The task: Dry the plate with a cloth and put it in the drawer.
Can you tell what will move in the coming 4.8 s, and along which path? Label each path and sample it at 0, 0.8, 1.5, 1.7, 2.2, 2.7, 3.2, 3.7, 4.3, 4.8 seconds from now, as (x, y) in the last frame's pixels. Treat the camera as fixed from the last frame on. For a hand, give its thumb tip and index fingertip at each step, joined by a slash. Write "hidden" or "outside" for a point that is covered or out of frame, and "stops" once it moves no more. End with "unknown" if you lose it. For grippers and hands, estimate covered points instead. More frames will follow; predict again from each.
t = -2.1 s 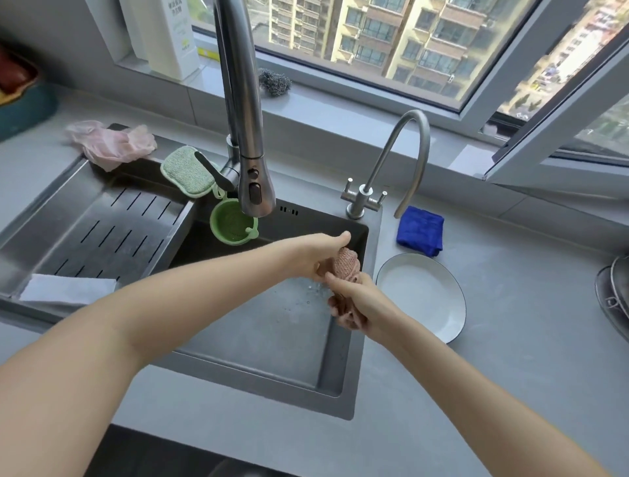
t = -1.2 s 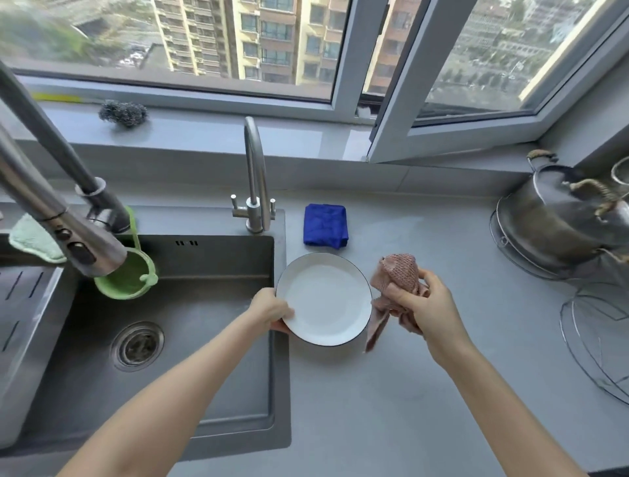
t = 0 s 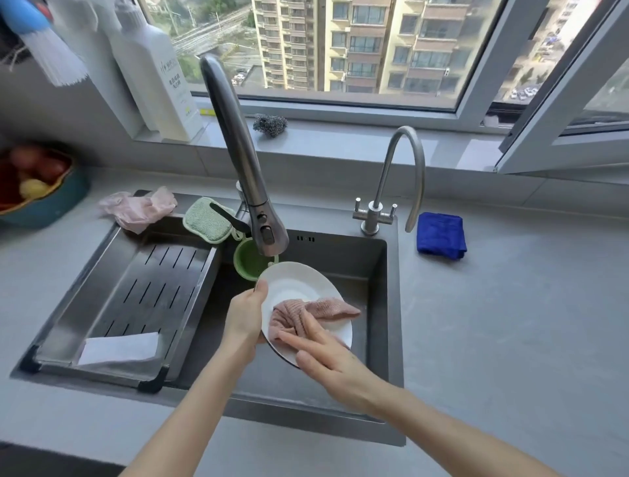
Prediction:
white plate with dark rim: (303, 313) (329, 316) (349, 313) (367, 325) (396, 323) (411, 302) (477, 350) (558, 238) (576, 315) (571, 257)
dusty pink textured dish cloth: (305, 316) (355, 285) (383, 301) (377, 263) (407, 269) (457, 299) (518, 306) (554, 280) (597, 280) (563, 293)
left hand: (264, 278)/(282, 295) (296, 267)/(301, 284) (320, 254)/(319, 269) (330, 271)/(346, 280) (365, 262)/(359, 289) (357, 242)/(367, 262) (426, 272)/(429, 270) (453, 200)/(469, 227) (500, 226)/(493, 245) (465, 261)/(457, 250)
right hand: (291, 350)/(271, 331) (363, 285)/(353, 267) (387, 320)/(368, 298) (372, 274)/(359, 250) (378, 274)/(408, 223) (430, 281)/(441, 264) (493, 312)/(498, 273) (536, 258)/(582, 246) (559, 282)/(581, 238) (544, 292)/(590, 278)

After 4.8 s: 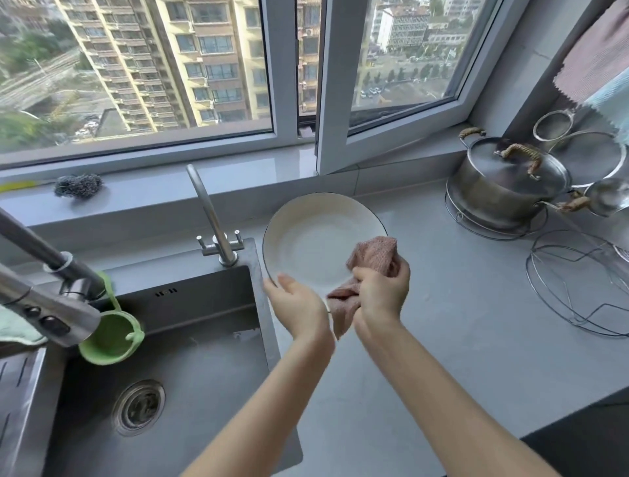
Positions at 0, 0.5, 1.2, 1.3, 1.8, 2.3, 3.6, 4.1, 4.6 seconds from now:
white plate with dark rim: (324, 249) (335, 295) (349, 234) (369, 257) (345, 230) (406, 233) hidden hidden hidden
dusty pink textured dish cloth: (366, 268) (365, 241) (433, 211) (375, 211) (465, 236) (464, 197) hidden hidden hidden
left hand: (283, 271)/(280, 261) (304, 223)/(290, 245) (289, 223)/(299, 219) (313, 212)/(321, 224) (296, 249)/(303, 240) (375, 280)/(382, 278) outside unknown
right hand: (353, 272)/(379, 248) (355, 259)/(344, 219) (412, 207)/(459, 163) (361, 208)/(386, 168) (453, 222)/(465, 181) (463, 193)/(488, 144) unknown

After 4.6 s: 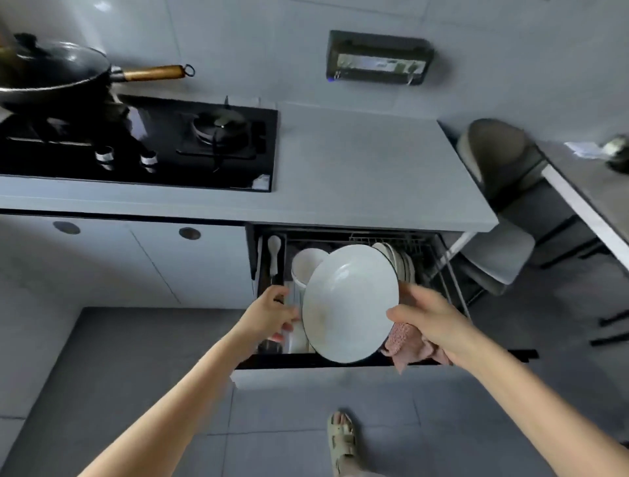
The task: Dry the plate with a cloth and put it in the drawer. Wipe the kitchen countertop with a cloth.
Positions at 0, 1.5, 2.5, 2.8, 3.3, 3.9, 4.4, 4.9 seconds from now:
white plate with dark rim: (350, 304) (414, 264) (419, 257) (427, 244) (427, 244) hidden hidden hidden
dusty pink textured dish cloth: (411, 344) (431, 282) (432, 277) (416, 288) (403, 274) (404, 241) (386, 217) (323, 210)
gray dish rack drawer: (364, 315) (364, 315) (364, 315) (364, 315) (364, 299) (368, 257) (380, 222) (392, 231)
left hand: (298, 306)/(293, 290) (348, 263)/(352, 264) (347, 274)/(348, 274) (378, 344)/(368, 339) (345, 354)/(346, 311) (340, 267)/(341, 240) (373, 227)/(361, 219) (307, 206)/(308, 203)
right hand: (388, 316)/(377, 289) (412, 270)/(418, 268) (411, 265)/(417, 249) (397, 278)/(395, 263) (387, 269)/(383, 250) (392, 232)/(395, 216) (378, 197)/(378, 197) (319, 197)/(313, 187)

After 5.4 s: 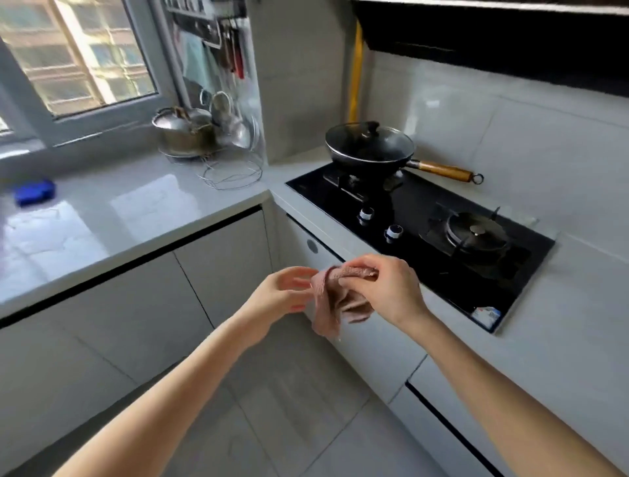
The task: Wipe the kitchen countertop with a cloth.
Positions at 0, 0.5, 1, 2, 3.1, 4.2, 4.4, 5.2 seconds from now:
dusty pink textured dish cloth: (336, 298) (129, 236) outside outside outside outside stops
blue cloth: (34, 193) (34, 193) (34, 193) (34, 193) (34, 193) (36, 193) (29, 184) (181, 200)
left hand: (320, 296)/(323, 279) (78, 235)/(83, 214) outside outside outside outside outside outside/(3, 230)
right hand: (339, 282)/(342, 272) (102, 183)/(105, 178) outside outside outside (33, 193)/(52, 192) (27, 186)/(34, 181) (177, 210)/(189, 196)

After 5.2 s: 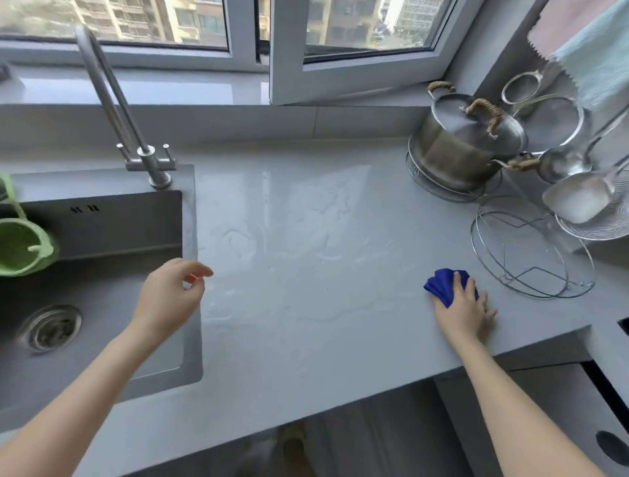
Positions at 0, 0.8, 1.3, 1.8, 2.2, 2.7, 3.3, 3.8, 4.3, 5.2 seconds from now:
blue cloth: (448, 286) (208, 287) (394, 282) (411, 257) (296, 244) (213, 269) (383, 216) (273, 203) (306, 176) (331, 180)
left hand: (195, 278)/(211, 275) (67, 332)/(89, 320) (151, 288)/(168, 283) (189, 262)/(204, 258) (129, 262)/(145, 255) (112, 272)/(130, 260) (190, 218)/(205, 212) (183, 198)/(197, 193) (189, 194)/(201, 186) (147, 205)/(160, 198)
right hand: (433, 297)/(454, 277) (205, 308)/(194, 273) (394, 265)/(399, 264) (393, 254)/(412, 244) (271, 259)/(284, 241) (203, 300)/(184, 281) (362, 218)/(378, 207) (277, 213)/(267, 194) (297, 186)/(296, 175) (297, 189)/(307, 172)

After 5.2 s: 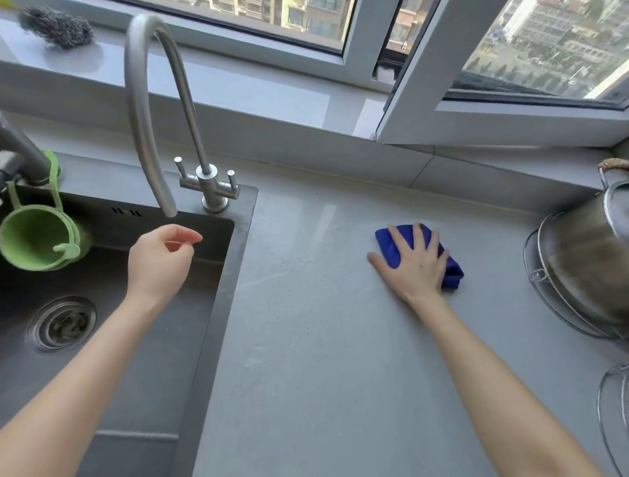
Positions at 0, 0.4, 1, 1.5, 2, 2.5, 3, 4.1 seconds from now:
blue cloth: (418, 254) (395, 282) (343, 211) (249, 341) (263, 405) (335, 441) (155, 441) (49, 420)
left hand: (185, 244)/(203, 236) (199, 256)/(217, 250) (168, 260)/(185, 250) (128, 280)/(151, 269) (134, 291)/(161, 280) (112, 328)/(140, 321) (63, 372)/(72, 373) (26, 431)/(103, 361)
right hand: (371, 253)/(389, 230) (358, 284)/(369, 262) (307, 211)/(319, 189) (217, 379)/(205, 349) (309, 379)/(286, 372) (303, 443)/(361, 389) (160, 435)/(176, 379) outside

